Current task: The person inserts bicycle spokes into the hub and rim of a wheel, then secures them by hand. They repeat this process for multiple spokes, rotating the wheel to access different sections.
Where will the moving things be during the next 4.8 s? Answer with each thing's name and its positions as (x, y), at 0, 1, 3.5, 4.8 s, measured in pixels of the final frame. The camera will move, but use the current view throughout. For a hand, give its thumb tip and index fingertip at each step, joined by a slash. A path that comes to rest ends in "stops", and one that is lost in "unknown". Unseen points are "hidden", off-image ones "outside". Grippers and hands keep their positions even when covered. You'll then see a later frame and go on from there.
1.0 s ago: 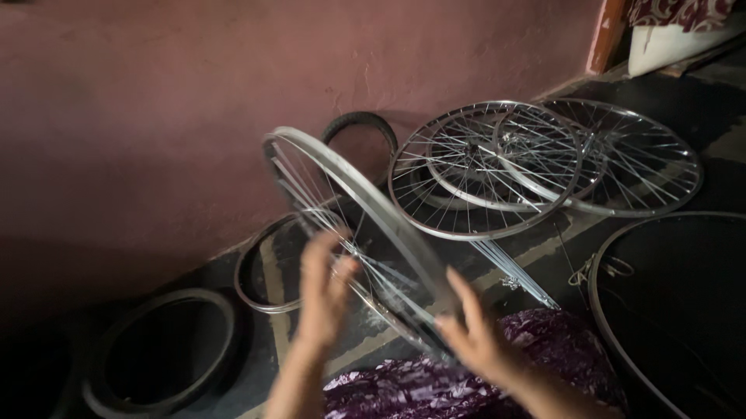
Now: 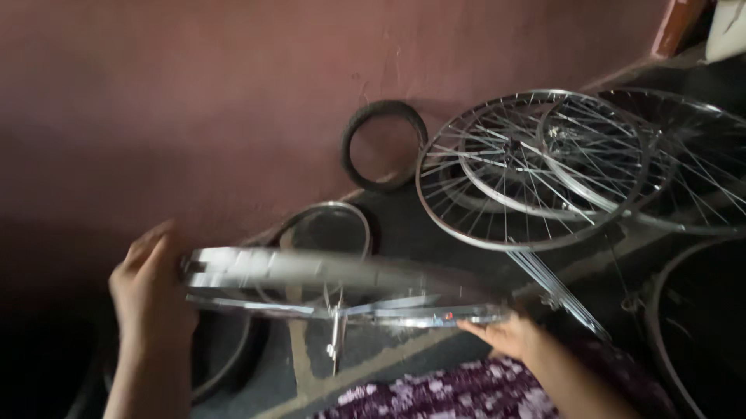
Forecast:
partly spoked bicycle wheel: (340, 297) (365, 310) (374, 307) (384, 301)
fully spoked silver bicycle wheel: (532, 168) (532, 168) (566, 154) (554, 157)
left hand: (172, 235)/(174, 223) (230, 380)/(225, 365) (279, 339)/(277, 331) (286, 341)/(292, 352)
right hand: (486, 293)/(469, 298) (505, 293)/(500, 251) (665, 191)/(681, 186) (490, 292)/(505, 283)

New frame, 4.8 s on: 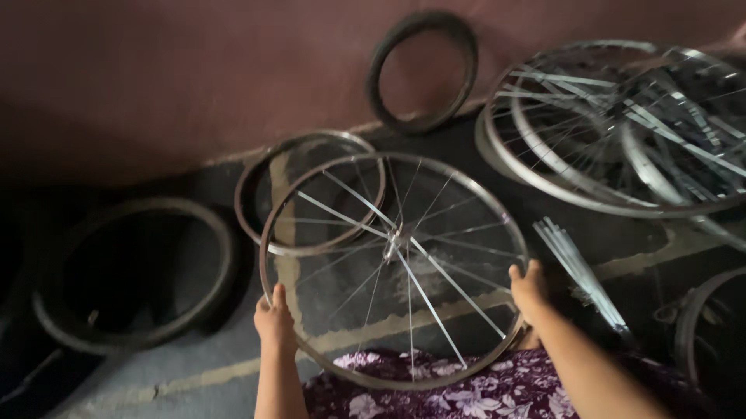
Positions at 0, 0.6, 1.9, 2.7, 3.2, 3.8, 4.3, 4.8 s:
partly spoked bicycle wheel: (396, 254) (392, 237) (392, 235) (391, 235) (385, 236) (381, 238) (387, 232) (385, 226)
left hand: (280, 282)/(284, 294) (262, 285)/(272, 294) (267, 282)/(286, 293) (268, 280)/(286, 293) (310, 271)/(264, 268) (375, 287)/(322, 258) (373, 275)/(325, 239) (358, 252)/(326, 220)
right hand: (510, 263)/(526, 255) (523, 253)/(531, 242) (513, 247)/(525, 236) (511, 247)/(524, 236) (486, 247)/(511, 218) (407, 216)/(412, 181) (416, 217)/(427, 184) (424, 233)/(443, 208)

